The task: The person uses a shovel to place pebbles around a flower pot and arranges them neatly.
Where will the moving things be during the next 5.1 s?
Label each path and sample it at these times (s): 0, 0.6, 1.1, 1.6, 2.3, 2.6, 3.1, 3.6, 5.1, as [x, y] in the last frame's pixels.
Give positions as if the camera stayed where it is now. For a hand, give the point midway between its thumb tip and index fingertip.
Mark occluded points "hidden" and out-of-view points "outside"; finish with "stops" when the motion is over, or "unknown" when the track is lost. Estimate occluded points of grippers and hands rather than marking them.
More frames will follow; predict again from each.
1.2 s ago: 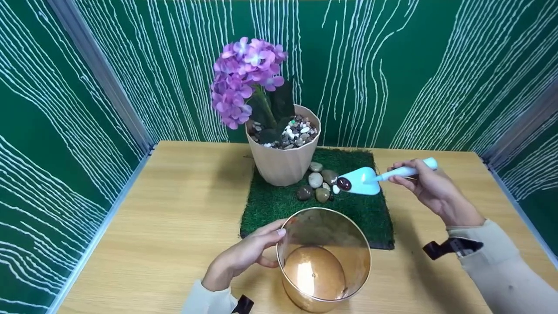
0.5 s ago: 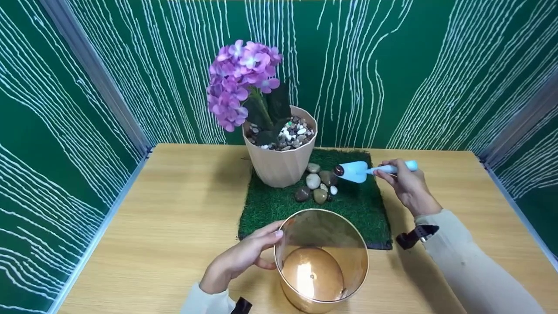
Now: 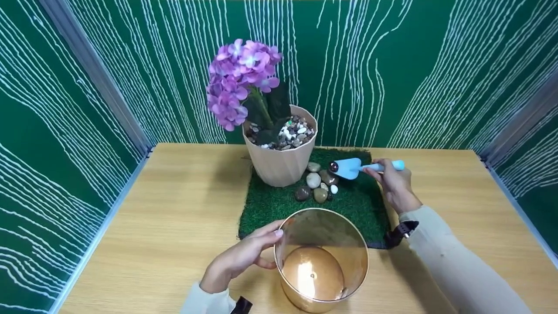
light blue shovel: [364, 167] [360, 164] [361, 165] [375, 169] [397, 183] [401, 186] [405, 193] [406, 198] [406, 203]
right hand: [389, 159] [381, 158] [381, 158] [394, 162] [407, 185] [410, 198] [412, 209] [417, 213] [409, 228]

